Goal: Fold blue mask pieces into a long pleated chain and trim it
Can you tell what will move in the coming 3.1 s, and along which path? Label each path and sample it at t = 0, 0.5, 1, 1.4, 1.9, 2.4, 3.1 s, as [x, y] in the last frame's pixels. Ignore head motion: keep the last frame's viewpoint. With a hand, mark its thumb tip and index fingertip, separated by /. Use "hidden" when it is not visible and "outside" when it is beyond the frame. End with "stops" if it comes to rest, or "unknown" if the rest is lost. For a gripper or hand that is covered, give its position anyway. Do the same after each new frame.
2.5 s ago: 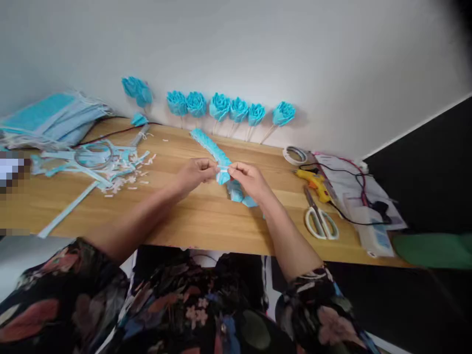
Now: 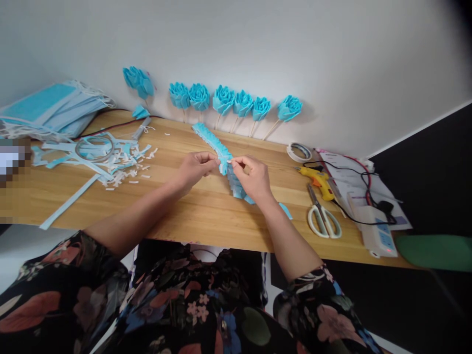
folded blue mask petal: [223, 167] [222, 164] [222, 157] [222, 151] [223, 152] [222, 151] [229, 156]
small white tape backing strip: [229, 162] [220, 128] hidden hidden hidden hidden hidden
right hand: [232, 162]/[229, 167] [221, 129]/[219, 138] [189, 128]/[171, 112] [228, 159]/[225, 162] [225, 162]/[235, 169] [226, 162]/[230, 170] [229, 166]/[232, 173]

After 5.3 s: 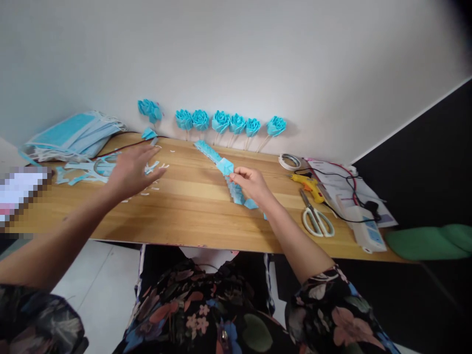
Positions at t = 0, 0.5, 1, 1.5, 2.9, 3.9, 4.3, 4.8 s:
folded blue mask petal: [226, 167] [221, 185] [204, 214] [198, 214] [233, 201] [246, 213] [242, 205] [240, 204]
left hand: [167, 169]/[163, 156] [214, 176]/[210, 184] [203, 176]/[201, 184] [199, 188]/[197, 195] [228, 205]/[222, 209] [229, 200]/[233, 205] stops
right hand: [230, 175]/[233, 182] [228, 185]/[228, 191] [227, 194]/[223, 195] [201, 216]/[204, 219] [237, 198]/[236, 200] [253, 209]/[248, 211] [250, 205]/[247, 202] [249, 202]/[242, 203]

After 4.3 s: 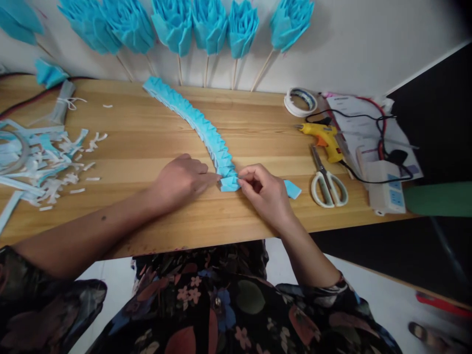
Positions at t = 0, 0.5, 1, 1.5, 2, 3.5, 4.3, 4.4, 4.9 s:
folded blue mask petal: [245, 176] [245, 176] [245, 176] [245, 176] [245, 176] [245, 176] [246, 169] [249, 170] [216, 166]
left hand: [212, 180]/[217, 180] [210, 179]/[218, 180] [208, 176]/[217, 180] [207, 179]/[210, 184] [206, 177]/[216, 181] [208, 171]/[205, 176] [207, 171]/[206, 176] [208, 171]/[208, 175] [207, 173]/[200, 182]
right hand: [241, 181]/[237, 178] [239, 179]/[229, 180] [237, 181]/[227, 181] [236, 183]/[225, 182] [236, 182]/[224, 182] [270, 191]/[262, 181] [256, 177]/[252, 181] [255, 173]/[250, 176] [223, 168]/[221, 172]

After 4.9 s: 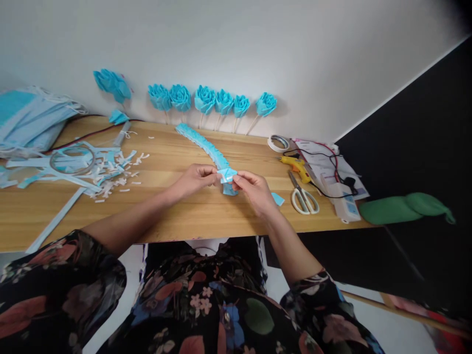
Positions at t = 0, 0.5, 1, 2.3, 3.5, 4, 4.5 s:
folded blue mask petal: [227, 176] [220, 169] [216, 151] [217, 160] [216, 155] [213, 155] [212, 157]
left hand: [223, 178]/[216, 186] [214, 167]/[209, 172] [203, 150]/[200, 155] [211, 166]/[213, 168] [201, 155]/[204, 159] [145, 152]/[143, 150] [206, 154]/[202, 161]
right hand: [233, 175]/[230, 180] [222, 171]/[224, 177] [222, 155]/[222, 160] [218, 166]/[217, 171] [220, 161]/[221, 166] [218, 161]/[219, 167] [216, 162]/[216, 169]

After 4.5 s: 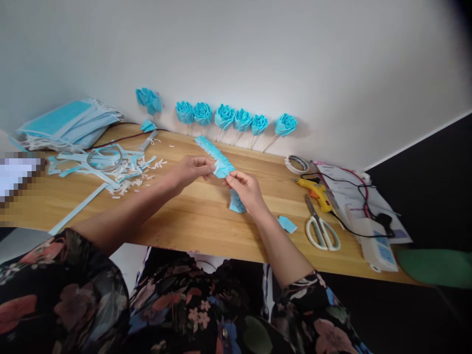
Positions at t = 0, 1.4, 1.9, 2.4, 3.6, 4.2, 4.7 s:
folded blue mask petal: [223, 170] [222, 173] [221, 174] [220, 174] hidden [232, 185] [237, 228]
left hand: [217, 167]/[213, 173] [220, 177]/[215, 181] [218, 179]/[215, 184] [219, 178]/[215, 184] [216, 167]/[210, 175] [226, 188]/[223, 193] [222, 202]/[231, 207]
right hand: [226, 176]/[225, 182] [222, 180]/[220, 183] [224, 180]/[222, 182] [224, 180]/[222, 183] [164, 146]/[154, 139] [237, 180]/[237, 182] [245, 223]/[243, 227]

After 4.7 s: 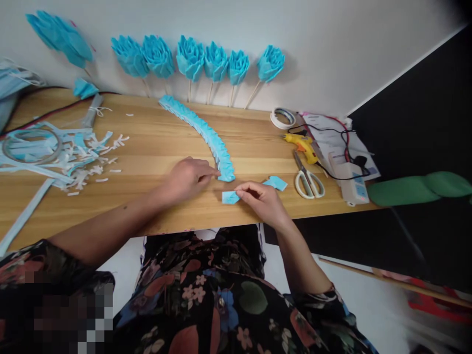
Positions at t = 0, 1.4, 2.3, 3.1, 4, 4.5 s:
folded blue mask petal: [230, 198] [225, 183] stops
left hand: [208, 174]/[220, 177] [208, 176]/[218, 181] [210, 177]/[218, 181] [209, 178]/[219, 180] [214, 176]/[213, 178] [212, 171]/[210, 174]
right hand: [237, 191]/[235, 195] [234, 181]/[231, 181] [237, 182]/[223, 180] [247, 179]/[229, 174] [285, 205]/[278, 193] [274, 189]/[264, 183]

